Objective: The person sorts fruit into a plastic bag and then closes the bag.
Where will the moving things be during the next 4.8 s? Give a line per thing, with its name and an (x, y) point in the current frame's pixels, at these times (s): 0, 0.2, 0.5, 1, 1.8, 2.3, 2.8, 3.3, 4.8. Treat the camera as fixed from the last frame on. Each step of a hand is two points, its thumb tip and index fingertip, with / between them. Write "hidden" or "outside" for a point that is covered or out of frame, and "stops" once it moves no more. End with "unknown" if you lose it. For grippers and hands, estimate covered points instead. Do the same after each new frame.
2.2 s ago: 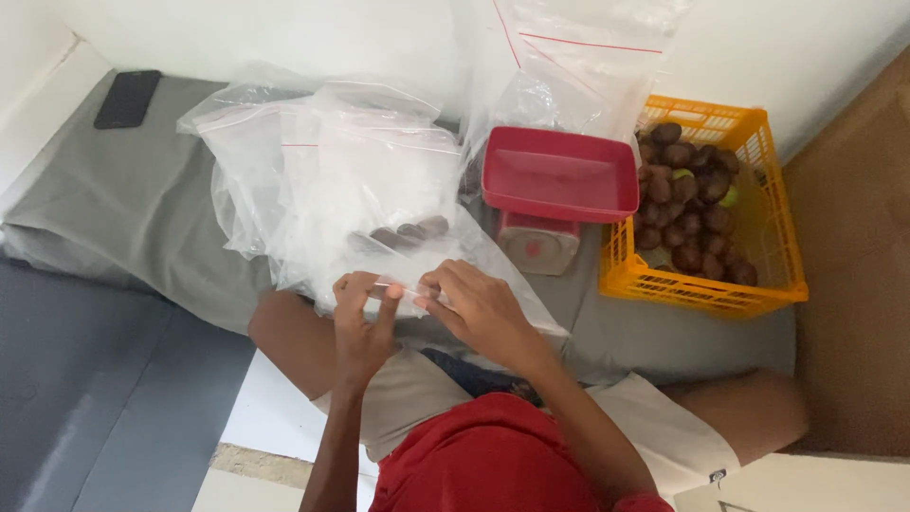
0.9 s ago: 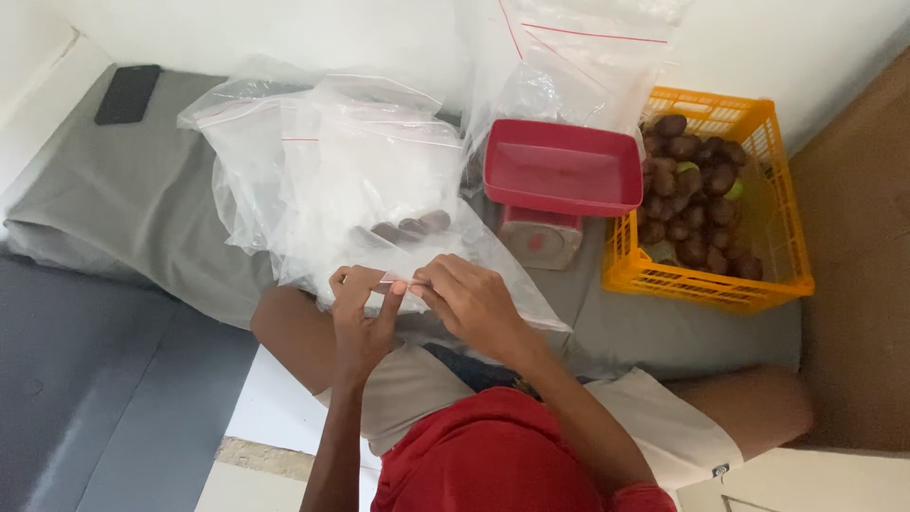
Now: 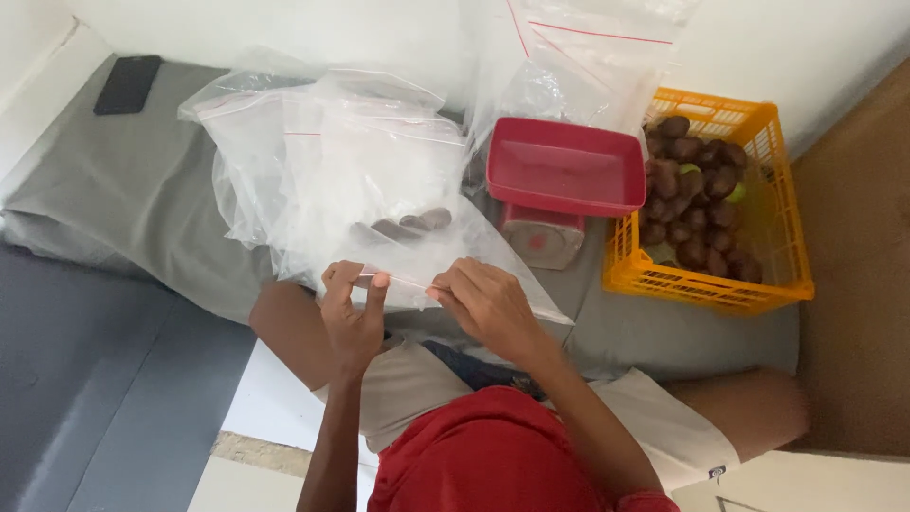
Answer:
left hand: (385, 271)/(381, 279) (368, 271)/(360, 274) (371, 273)/(365, 279) (385, 275)/(380, 281) (393, 281)/(396, 284) (379, 276)/(385, 283) (355, 268)/(369, 279) (351, 264)/(361, 274) (423, 313)/(425, 316)
right hand: (431, 291)/(435, 291) (442, 292)/(443, 289) (449, 291)/(448, 287) (442, 305)/(445, 277) (434, 290)/(433, 287) (455, 290)/(457, 284) (464, 288)/(467, 283) (467, 290)/(471, 284) (465, 320)/(476, 327)

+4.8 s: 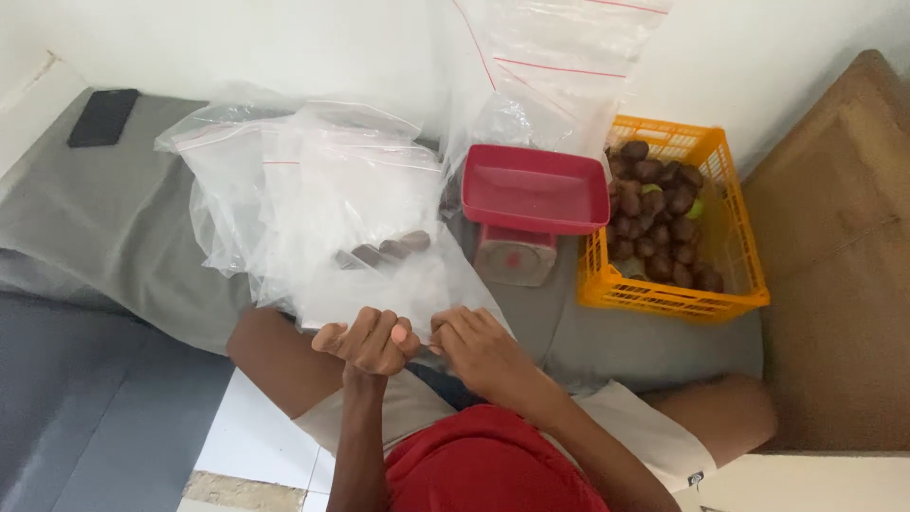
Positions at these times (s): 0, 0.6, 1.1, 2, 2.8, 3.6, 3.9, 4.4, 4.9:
clear zip bag containing brown fruit: (398, 284) (401, 283) (396, 284) (406, 282) (416, 278) (417, 266) stops
left hand: (394, 336)/(397, 340) (394, 335)/(397, 337) (377, 328)/(382, 333) (377, 307)/(384, 313) (364, 283)/(372, 294) (360, 262)/(371, 282) (360, 263)/(369, 280) (362, 256)/(371, 273) (389, 257)/(388, 269)
right hand: (436, 341)/(447, 347) (441, 344)/(453, 353) (437, 343)/(449, 349) (469, 335)/(478, 338) (501, 329)/(514, 330) (508, 308)/(527, 316) (505, 322)/(522, 328) (498, 306)/(527, 319) (482, 336)/(493, 310)

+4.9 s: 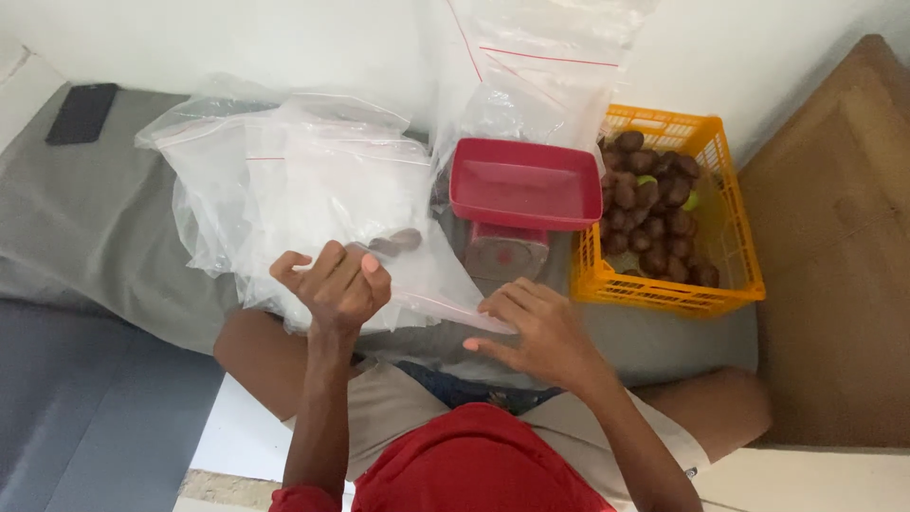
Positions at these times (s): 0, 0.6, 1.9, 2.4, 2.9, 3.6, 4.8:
clear zip bag containing brown fruit: (402, 273) (379, 277) (369, 280) (379, 275) (377, 275) (373, 277) (386, 280)
left hand: (369, 261)/(370, 272) (376, 325)/(327, 296) (382, 292)/(381, 282) (379, 284)/(379, 292) (371, 277)/(371, 300) (362, 295)/(357, 275) (356, 287)/(344, 305)
right hand: (469, 339)/(480, 312) (475, 302)/(483, 304) (398, 304)/(402, 303) (390, 304)/(396, 304) (383, 295)/(390, 302) (375, 302)/(379, 297) (374, 297)/(379, 301)

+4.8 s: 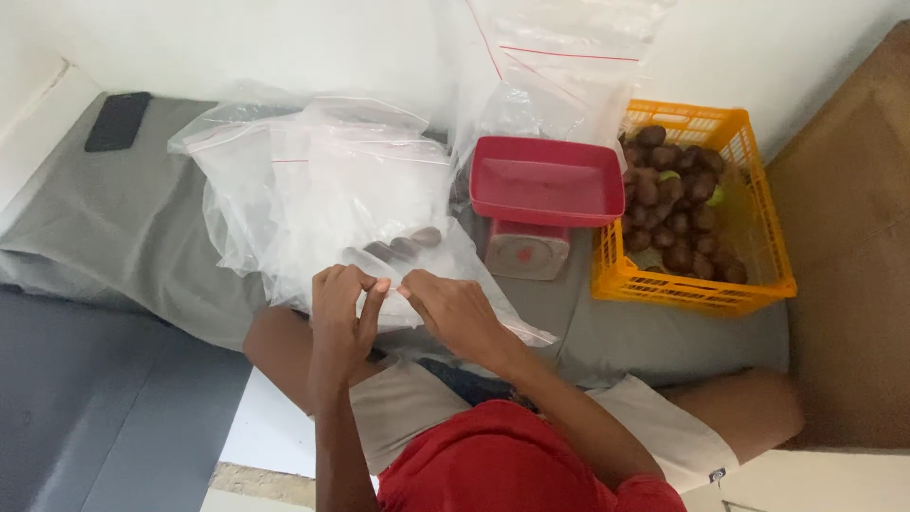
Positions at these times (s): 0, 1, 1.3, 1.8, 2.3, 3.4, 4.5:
left hand: (388, 280)/(376, 298) (393, 278)/(378, 309) (387, 288)/(392, 298) (398, 302)/(386, 332) (380, 291)/(374, 325) (404, 355)/(396, 341) (392, 353)/(382, 352)
right hand: (405, 289)/(409, 295) (401, 296)/(411, 305) (401, 301)/(407, 303) (406, 324)/(412, 329) (402, 324)/(413, 331) (414, 332)/(417, 334) (415, 346)/(430, 347)

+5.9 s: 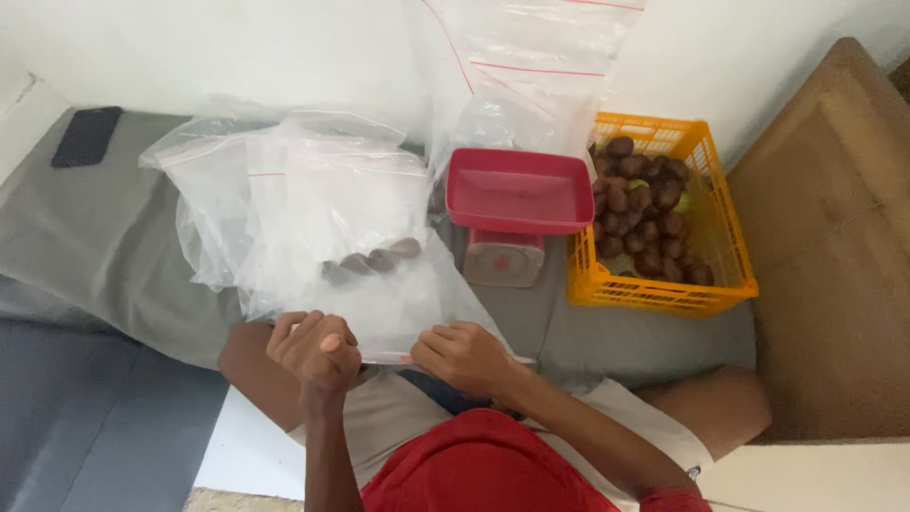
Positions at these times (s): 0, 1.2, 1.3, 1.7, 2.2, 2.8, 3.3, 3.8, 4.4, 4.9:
left hand: (333, 343)/(348, 355) (369, 334)/(373, 350) (369, 336)/(373, 348) (359, 337)/(363, 360) (323, 314)/(350, 327) (388, 347)/(381, 350) (384, 338)/(380, 347) (420, 359)/(419, 315) (414, 335)/(398, 354) (404, 334)/(398, 343)
right hand: (409, 354)/(426, 358) (405, 351)/(427, 358) (405, 355)/(428, 357) (412, 360)/(434, 355) (407, 348)/(432, 347) (408, 361)/(428, 361) (420, 359)/(442, 355) (441, 335)/(448, 335) (428, 354)/(453, 353) (448, 352)/(468, 354)

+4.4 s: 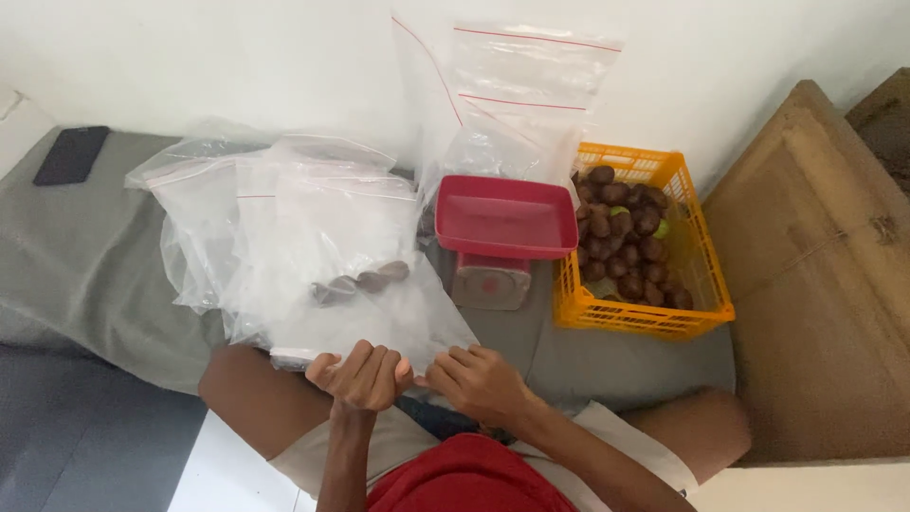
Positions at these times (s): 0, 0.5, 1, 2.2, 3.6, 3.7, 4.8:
clear zip bag containing brown fruit: (374, 316) (373, 315) (369, 314) (371, 316) (365, 315) (364, 315) (337, 177)
left hand: (404, 363)/(387, 381) (394, 361)/(387, 369) (376, 357)/(373, 365) (364, 357)/(362, 364) (379, 345)/(372, 358) (385, 335)/(371, 343) (299, 268)/(304, 277)
right hand: (417, 380)/(441, 379) (437, 378)/(456, 380) (440, 378)/(465, 379) (451, 381)/(486, 382) (461, 373)/(491, 370) (450, 381)/(471, 349) (337, 47)/(342, 91)

